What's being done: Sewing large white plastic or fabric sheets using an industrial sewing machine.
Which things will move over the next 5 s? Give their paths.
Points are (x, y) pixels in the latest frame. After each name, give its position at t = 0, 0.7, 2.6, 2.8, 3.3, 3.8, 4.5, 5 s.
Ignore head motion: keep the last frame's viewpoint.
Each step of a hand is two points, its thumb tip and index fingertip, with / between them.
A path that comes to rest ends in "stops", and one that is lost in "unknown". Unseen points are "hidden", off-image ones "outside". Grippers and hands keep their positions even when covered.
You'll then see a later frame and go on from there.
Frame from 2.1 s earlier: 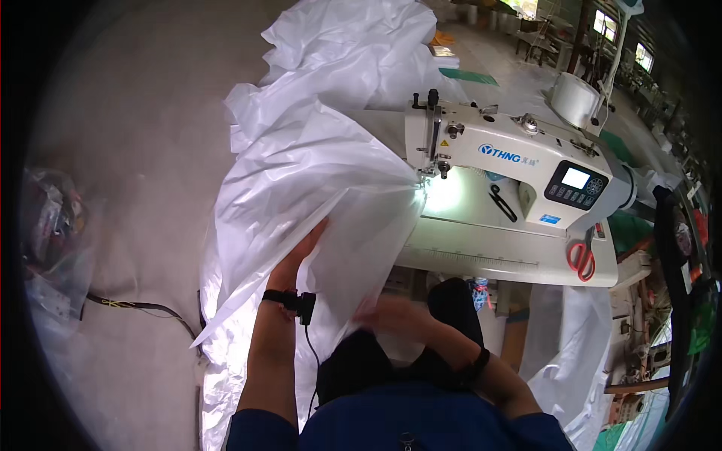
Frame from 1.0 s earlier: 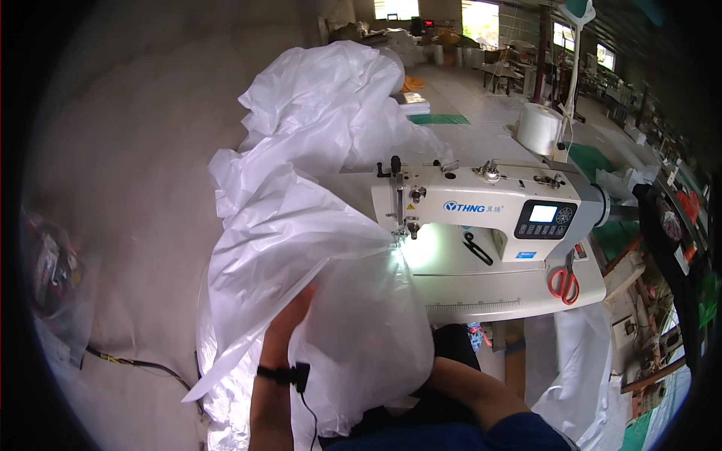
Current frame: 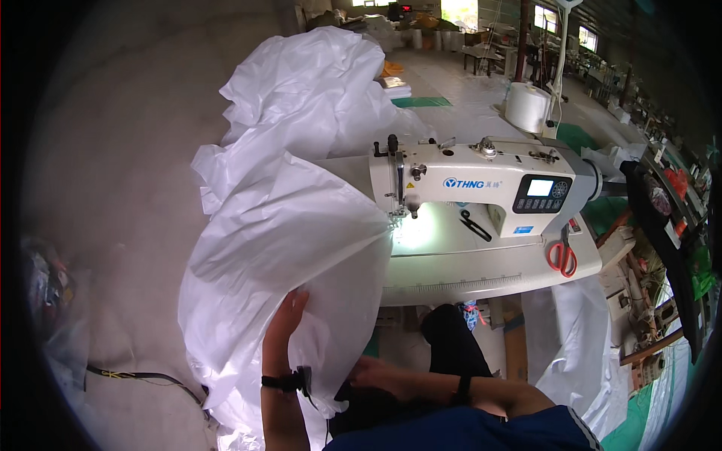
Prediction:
large white plastic sheet: (288, 276) (295, 286) (295, 301) (295, 303) (289, 295) (293, 294) (300, 300) (291, 295)
left hand: (305, 296)/(300, 283) (319, 313)/(316, 300) (391, 249)/(392, 248) (394, 248)/(396, 242) (394, 247)/(396, 238) (393, 245)/(394, 238) (400, 321)/(388, 324) (374, 338)/(369, 341)
right hand: (358, 376)/(342, 363) (386, 338)/(381, 337) (396, 245)/(404, 243) (402, 243)/(408, 240) (401, 260)/(400, 253) (398, 261)/(401, 255) (403, 342)/(403, 332) (351, 362)/(342, 361)

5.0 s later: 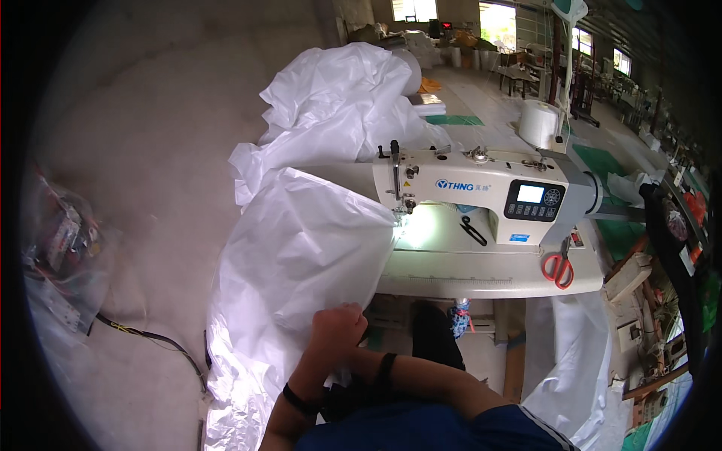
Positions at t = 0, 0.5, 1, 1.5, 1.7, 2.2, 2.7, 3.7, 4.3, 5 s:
large white plastic sheet: (296, 271) (301, 285) (301, 280) (302, 268) (303, 264) (302, 258) (309, 250) (317, 240) (305, 269) (295, 275)
left hand: (359, 317)/(355, 319) (382, 333)/(379, 335) (393, 335)/(390, 336) (381, 307)/(379, 306) (348, 295)/(348, 291) (308, 282)/(300, 267) (311, 270)/(313, 263) (306, 232)/(305, 225) (310, 275)/(306, 262) (281, 262)/(265, 248)
right hand: (341, 343)/(333, 341) (397, 266)/(405, 266) (396, 288)/(404, 273) (397, 265)/(402, 252) (399, 257)/(404, 242) (388, 273)/(391, 268) (332, 310)/(331, 300) (353, 358)/(344, 347) (332, 392)/(334, 398) (373, 365)/(375, 373)

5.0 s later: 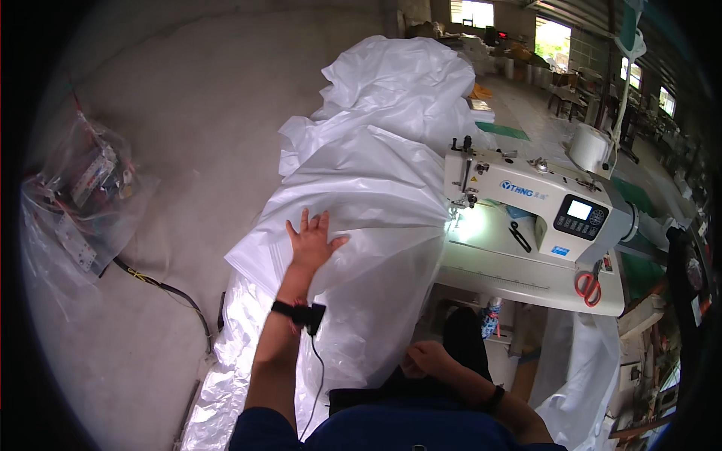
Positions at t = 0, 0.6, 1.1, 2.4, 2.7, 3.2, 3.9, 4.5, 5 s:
large white plastic sheet: (350, 248) (350, 256) (351, 260) (342, 263) (343, 265) (350, 255) (354, 250) (361, 238) (363, 233)
left hand: (337, 233)/(323, 216) (397, 341)/(389, 338) (376, 326)/(369, 324) (373, 352)/(371, 348) (377, 350)/(374, 350) (368, 362)/(373, 364) (392, 382)/(388, 384) (403, 340)/(399, 341) (420, 318)/(418, 314)
right hand: (407, 349)/(405, 358) (415, 316)/(420, 322) (380, 340)/(380, 342) (369, 365)/(368, 359) (335, 402)/(351, 403) (408, 369)/(409, 368) (435, 264)/(445, 251) (432, 279)/(447, 259) (430, 283)/(446, 263)

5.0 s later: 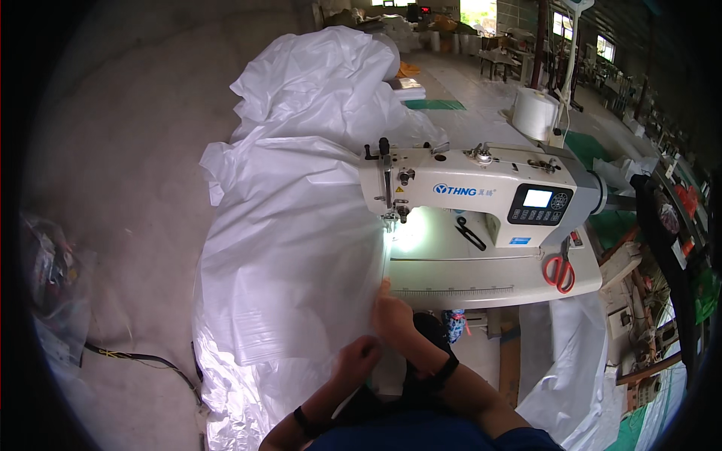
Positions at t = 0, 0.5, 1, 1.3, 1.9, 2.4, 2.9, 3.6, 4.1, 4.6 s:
large white plastic sheet: (293, 271) (293, 267) (296, 256) (295, 251) (297, 254) (297, 268) (296, 282) (292, 285) (292, 284) (291, 278)
left hand: (378, 349)/(375, 344) (306, 292)/(294, 274) (302, 259)/(293, 241) (300, 238)/(292, 223) (311, 255)/(302, 238) (310, 262)/(301, 245) (358, 310)/(355, 306) (337, 283)/(334, 288) (334, 293)/(331, 287) (381, 277)/(390, 267)
right hand: (380, 307)/(393, 280) (383, 307)/(393, 279) (390, 273)/(396, 254) (390, 258)/(395, 245) (348, 334)/(364, 335) (395, 357)/(388, 358) (400, 332)/(401, 333) (361, 285)/(356, 290) (410, 370)/(413, 374) (393, 308)/(402, 298)

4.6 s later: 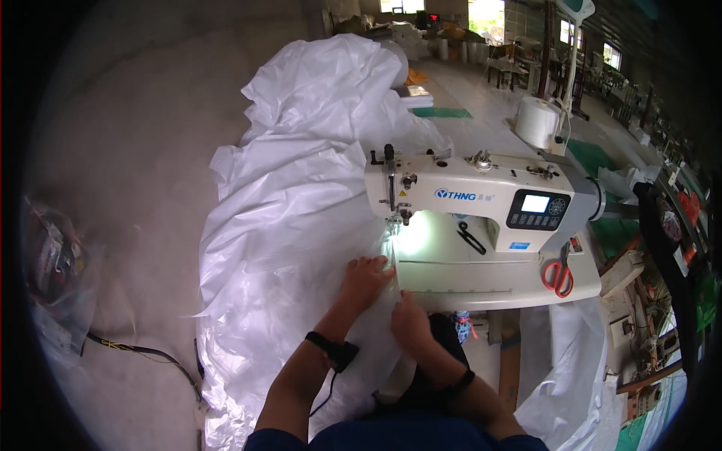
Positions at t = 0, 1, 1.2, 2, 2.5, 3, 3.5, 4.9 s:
large white plastic sheet: (296, 276) (297, 273) (298, 273) (295, 273) (290, 272) (297, 283) (288, 288) (272, 273)
left hand: (382, 277)/(391, 268) (327, 255)/(331, 238) (318, 255)/(321, 238) (193, 239)/(199, 231) (378, 383)/(381, 382) (293, 257)/(277, 242) (265, 293)/(253, 276) (346, 341)/(335, 313)
right hand: (393, 308)/(402, 298) (393, 263)/(396, 245) (394, 263)/(395, 244) (395, 262)/(397, 243) (392, 336)/(390, 340) (405, 345)/(405, 353) (349, 334)/(348, 321) (325, 348)/(319, 349)

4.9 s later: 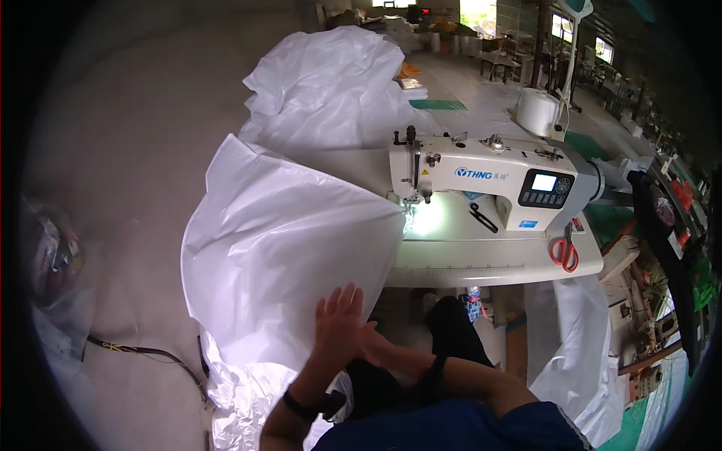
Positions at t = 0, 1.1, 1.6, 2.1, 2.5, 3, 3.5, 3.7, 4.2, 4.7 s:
large white plastic sheet: (288, 259) (297, 272) (302, 278) (303, 271) (311, 284) (309, 279) (322, 283) (309, 283) (319, 282) (316, 282)
left hand: (369, 323)/(358, 296) (283, 331)/(284, 323) (305, 312)/(290, 299) (361, 365)/(369, 361) (318, 324)/(317, 322) (323, 334)/(326, 332) (343, 353)/(342, 352) (342, 358)/(341, 357) (329, 334)/(327, 338) (326, 335)/(321, 342)
right hand: (345, 334)/(337, 336) (367, 370)/(365, 375) (371, 299)/(369, 300) (366, 304)/(358, 303) (354, 312)/(351, 316) (369, 293)/(371, 300) (364, 352)/(349, 353) (364, 429)/(345, 419) (370, 309)/(362, 312) (380, 335)/(373, 337)

